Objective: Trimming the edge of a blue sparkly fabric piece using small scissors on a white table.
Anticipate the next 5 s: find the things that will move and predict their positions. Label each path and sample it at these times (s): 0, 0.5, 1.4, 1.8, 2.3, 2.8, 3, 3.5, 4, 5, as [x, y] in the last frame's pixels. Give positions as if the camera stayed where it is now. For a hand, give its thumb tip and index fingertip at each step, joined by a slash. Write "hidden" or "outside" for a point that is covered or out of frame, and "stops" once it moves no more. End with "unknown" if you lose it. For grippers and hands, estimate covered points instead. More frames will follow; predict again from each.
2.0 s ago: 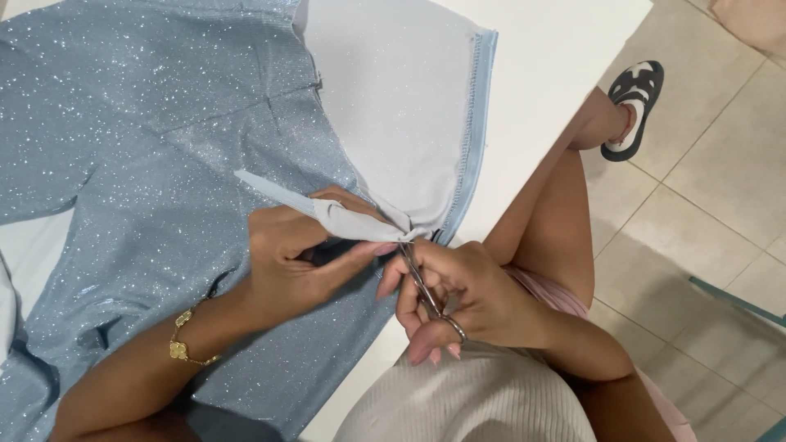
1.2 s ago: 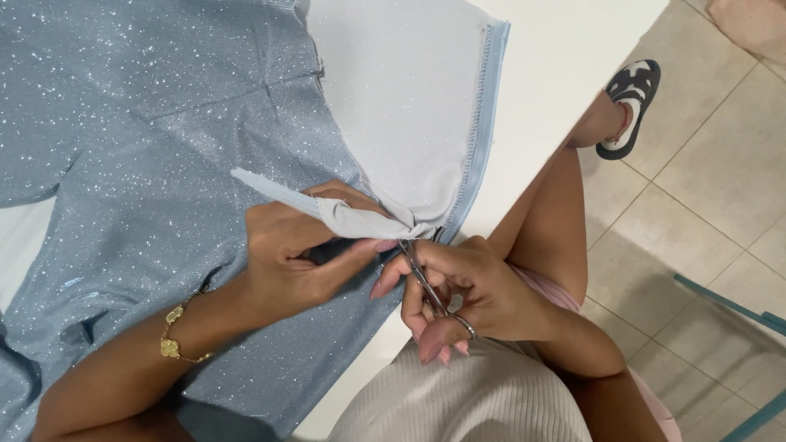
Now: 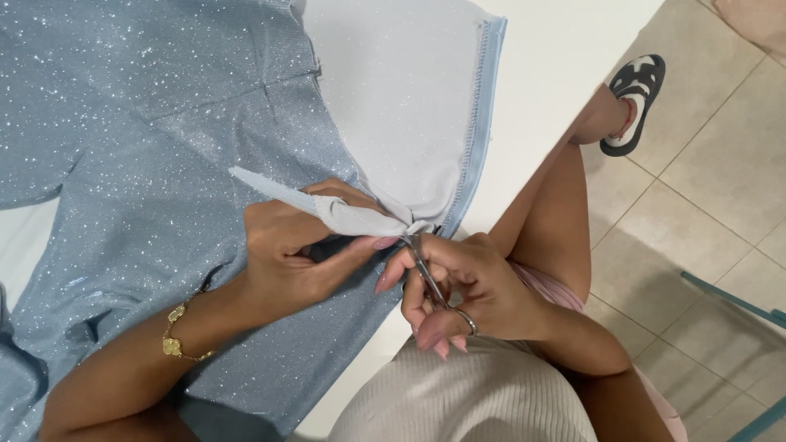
left hand: [394, 241]/[385, 239] [393, 238]/[379, 241] [393, 235]/[383, 240] [393, 237]/[391, 228] [397, 237]/[392, 234] [394, 233]/[389, 231] [392, 234]/[390, 231] [394, 233]/[391, 229] [394, 233]/[390, 235] [389, 236]/[389, 222]
right hand: [409, 337]/[389, 284] [402, 345]/[387, 292] [404, 350]/[385, 295] [407, 342]/[387, 290] [407, 338]/[390, 286] [403, 349]/[384, 296] [404, 345]/[384, 292] [405, 352]/[385, 299] [405, 343]/[388, 294] [407, 358]/[388, 305]

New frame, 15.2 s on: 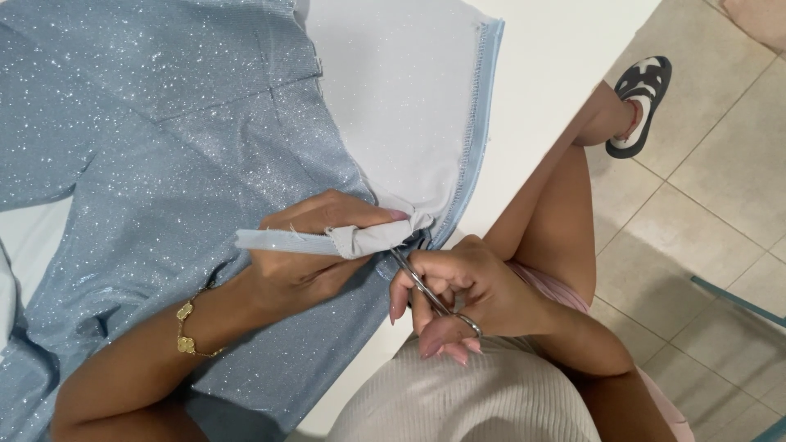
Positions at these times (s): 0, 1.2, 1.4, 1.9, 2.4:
right hand: [412, 357]/[404, 318] [414, 359]/[404, 320] [423, 343]/[409, 311] [413, 360]/[404, 320] [411, 337]/[408, 307]

